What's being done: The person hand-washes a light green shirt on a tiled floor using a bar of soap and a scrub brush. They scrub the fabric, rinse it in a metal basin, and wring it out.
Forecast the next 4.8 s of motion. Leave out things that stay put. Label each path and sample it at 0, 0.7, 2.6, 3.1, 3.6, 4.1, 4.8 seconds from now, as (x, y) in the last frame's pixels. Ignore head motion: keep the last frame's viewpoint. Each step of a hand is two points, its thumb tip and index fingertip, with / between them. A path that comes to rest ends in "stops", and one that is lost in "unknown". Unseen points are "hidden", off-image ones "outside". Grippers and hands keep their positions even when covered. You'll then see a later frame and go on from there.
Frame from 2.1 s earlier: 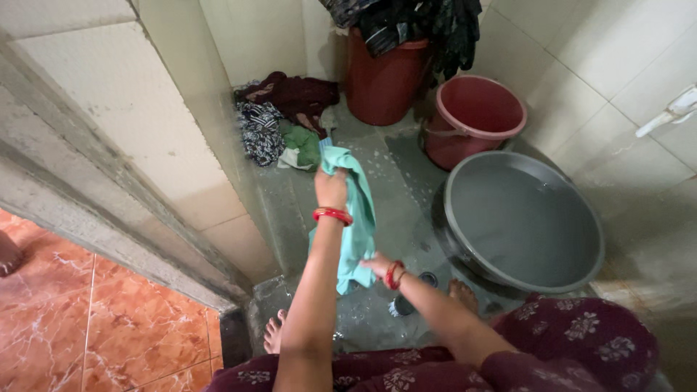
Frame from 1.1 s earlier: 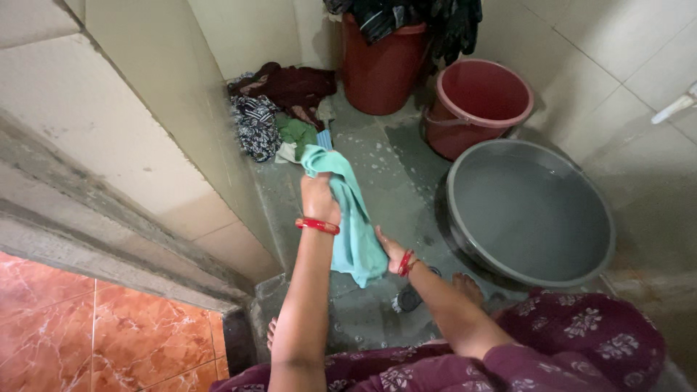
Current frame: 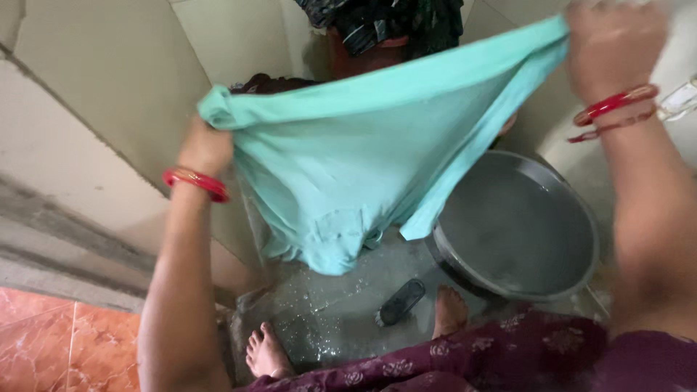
light green shirt: (365, 152) (337, 66) (343, 196) (342, 203) (342, 196) (347, 203) (355, 212)
left hand: (225, 117)/(221, 114) outside (340, 197)/(339, 200) (355, 248)/(355, 250) (326, 237)/(319, 225) (299, 159)/(291, 159) (323, 163)/(323, 163)
right hand: (589, 33)/(586, 40) outside (451, 199)/(448, 201) (392, 217)/(384, 222) (362, 245)/(367, 225) (367, 250)/(373, 231) (367, 250)/(373, 231)

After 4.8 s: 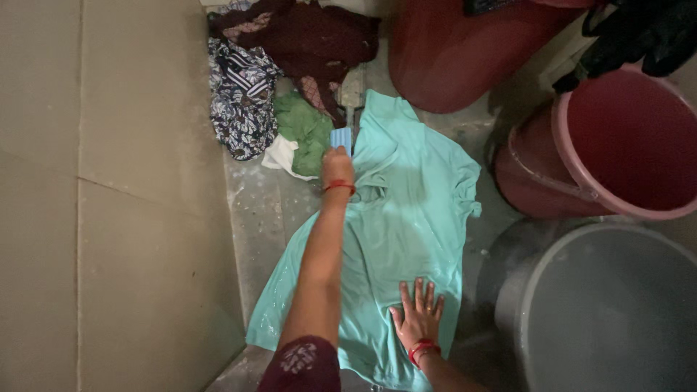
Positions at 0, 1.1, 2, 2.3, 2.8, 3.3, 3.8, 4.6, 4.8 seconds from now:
light green shirt: (381, 245) (382, 243) (381, 235) (381, 235) (383, 241) (393, 210) (393, 216) stops
blue soap bar: (341, 140) (407, 251) (407, 251) (404, 255) (367, 287) (397, 250) (397, 245) (394, 287) (324, 321)
left hand: (344, 155)/(343, 153) (367, 172)/(360, 176) (390, 236)/(393, 220) (399, 267)/(395, 245) (368, 318)/(361, 287) (408, 280)/(395, 255) (375, 358)/(372, 329) (343, 363)/(344, 339) (321, 369)/(321, 349)
right hand: (392, 307)/(405, 281) (396, 307)/(406, 280) (394, 307)/(405, 281) (394, 308)/(406, 282) (395, 307)/(406, 281) (417, 233)/(413, 213) (378, 253)/(398, 231) (383, 281)/(386, 259) (338, 322)/(320, 310)

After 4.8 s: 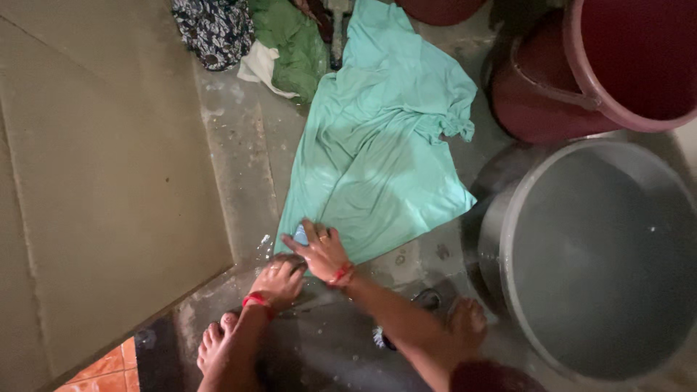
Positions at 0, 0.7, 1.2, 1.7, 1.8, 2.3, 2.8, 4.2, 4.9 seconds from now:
light green shirt: (376, 136) (370, 138) (383, 134) (407, 140) (409, 140) (399, 180) (397, 207) (411, 219) (389, 214)
blue soap bar: (305, 236) (359, 205) (355, 189) (427, 219) (444, 205) (343, 221) (417, 199) (440, 205) (443, 203)
left hand: (302, 281)/(303, 263) (294, 282)/(300, 264) (297, 277)/(299, 264) (391, 240)/(399, 219) (400, 234)/(400, 221) (369, 297)/(360, 299) (355, 231)/(350, 214) (417, 248)/(412, 233) (383, 244)/(371, 215)
right hand: (319, 237)/(302, 226) (362, 218)/(347, 204) (358, 198)/(358, 190) (419, 218)/(428, 201) (421, 214)/(433, 198) (348, 213)/(349, 202) (407, 208)/(406, 191) (428, 209)/(442, 194) (432, 207)/(445, 192)

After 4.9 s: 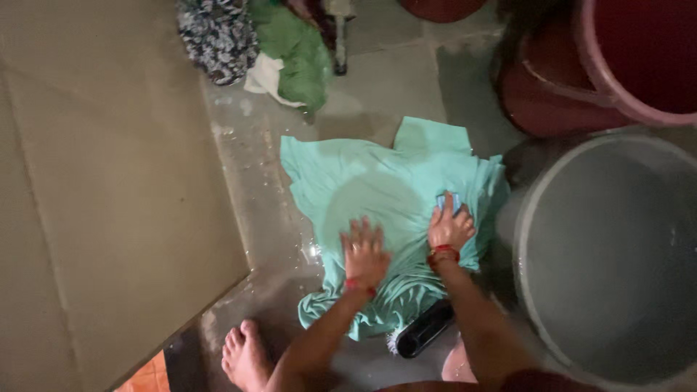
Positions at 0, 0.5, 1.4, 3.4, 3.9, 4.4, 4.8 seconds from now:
light green shirt: (392, 218) (383, 212) (395, 220) (382, 237) (368, 237) (364, 236) (360, 219)
blue soap bar: (448, 205) (443, 197) (438, 162) (336, 195) (372, 164) (434, 202) (405, 167)
left hand: (387, 249)/(374, 220) (360, 251)/(343, 219) (364, 220)/(362, 205) (317, 232)/(292, 208) (310, 237)/(285, 212) (310, 236)/(290, 212) (316, 191)/(304, 168)
right hand: (436, 209)/(449, 193) (431, 202)/(444, 185) (424, 168)/(430, 150) (344, 200)/(345, 202) (366, 175)/(371, 180) (424, 211)/(429, 203) (398, 178)/(393, 162)

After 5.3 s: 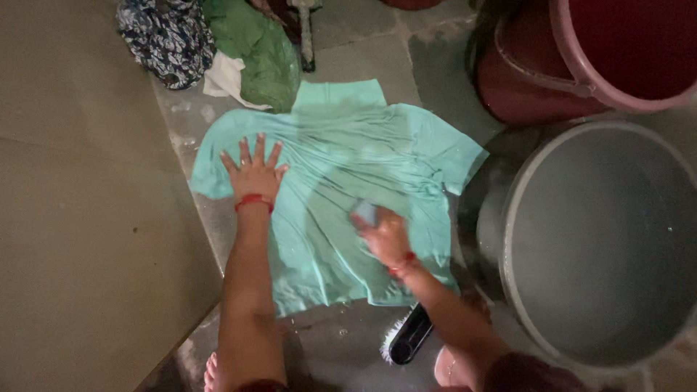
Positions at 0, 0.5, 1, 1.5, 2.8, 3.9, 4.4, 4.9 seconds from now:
light green shirt: (348, 191) (345, 189) (331, 199) (329, 202) (330, 145) (321, 139) stops
blue soap bar: (366, 215) (375, 175) (380, 174) (388, 202) (352, 265) stops
black scrub brush: (408, 335) (408, 335) (408, 335) (408, 335) (408, 335) (405, 339) (387, 199) (383, 180)
left hand: (288, 174)/(281, 148) (329, 247)/(322, 237) (289, 279)/(280, 280) (286, 275)/(276, 277) (307, 191)/(285, 162) (293, 280)/(286, 250) (294, 276)/(285, 246) (291, 276)/(282, 254)
right hand: (366, 221)/(358, 204) (360, 181)/(367, 189) (367, 187)/(375, 184) (378, 212)/(384, 193) (376, 150)/(378, 123) (422, 370)/(390, 374) (380, 203)/(377, 174) (380, 183)/(371, 164)

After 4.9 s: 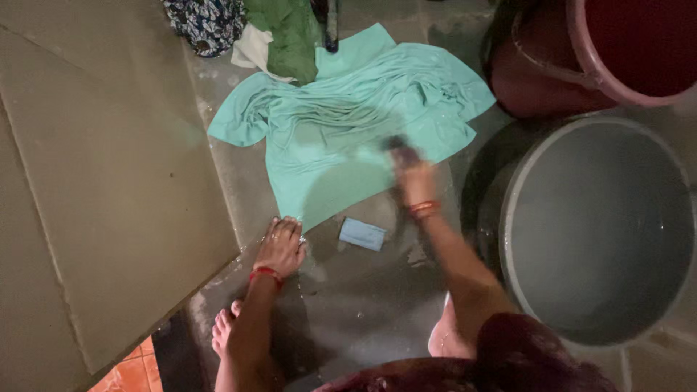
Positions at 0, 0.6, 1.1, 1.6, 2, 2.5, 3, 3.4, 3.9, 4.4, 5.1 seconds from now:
light green shirt: (351, 120) (353, 122) (361, 121) (358, 126) (352, 130) (349, 131) (342, 135) (347, 131) (343, 144) (343, 131) (349, 126)
blue soap bar: (362, 234) (362, 234) (362, 234) (362, 234) (362, 234) (355, 263) stops
black scrub brush: (402, 159) (435, 151) (357, 162) (416, 158) (453, 179) (450, 179) (439, 212) (449, 206) (406, 141) (344, 203) (315, 156)
left hand: (303, 242)/(298, 221) (304, 242)/(302, 224) (330, 218)/(327, 220) (362, 202)/(357, 198) (345, 211)/(341, 199) (355, 269)/(361, 246) (306, 233)/(308, 222) (346, 215)/(340, 212) (337, 252)/(330, 250) (338, 246)/(331, 243) (356, 251)/(348, 245)
right hand: (398, 167)/(391, 147) (412, 160)/(416, 136) (365, 174)/(358, 156) (400, 166)/(415, 153) (439, 189)/(448, 167) (431, 190)/(441, 170) (424, 219)/(431, 200) (431, 208)/(444, 190) (396, 144)/(394, 150) (370, 167)/(375, 155) (322, 166)/(316, 156)

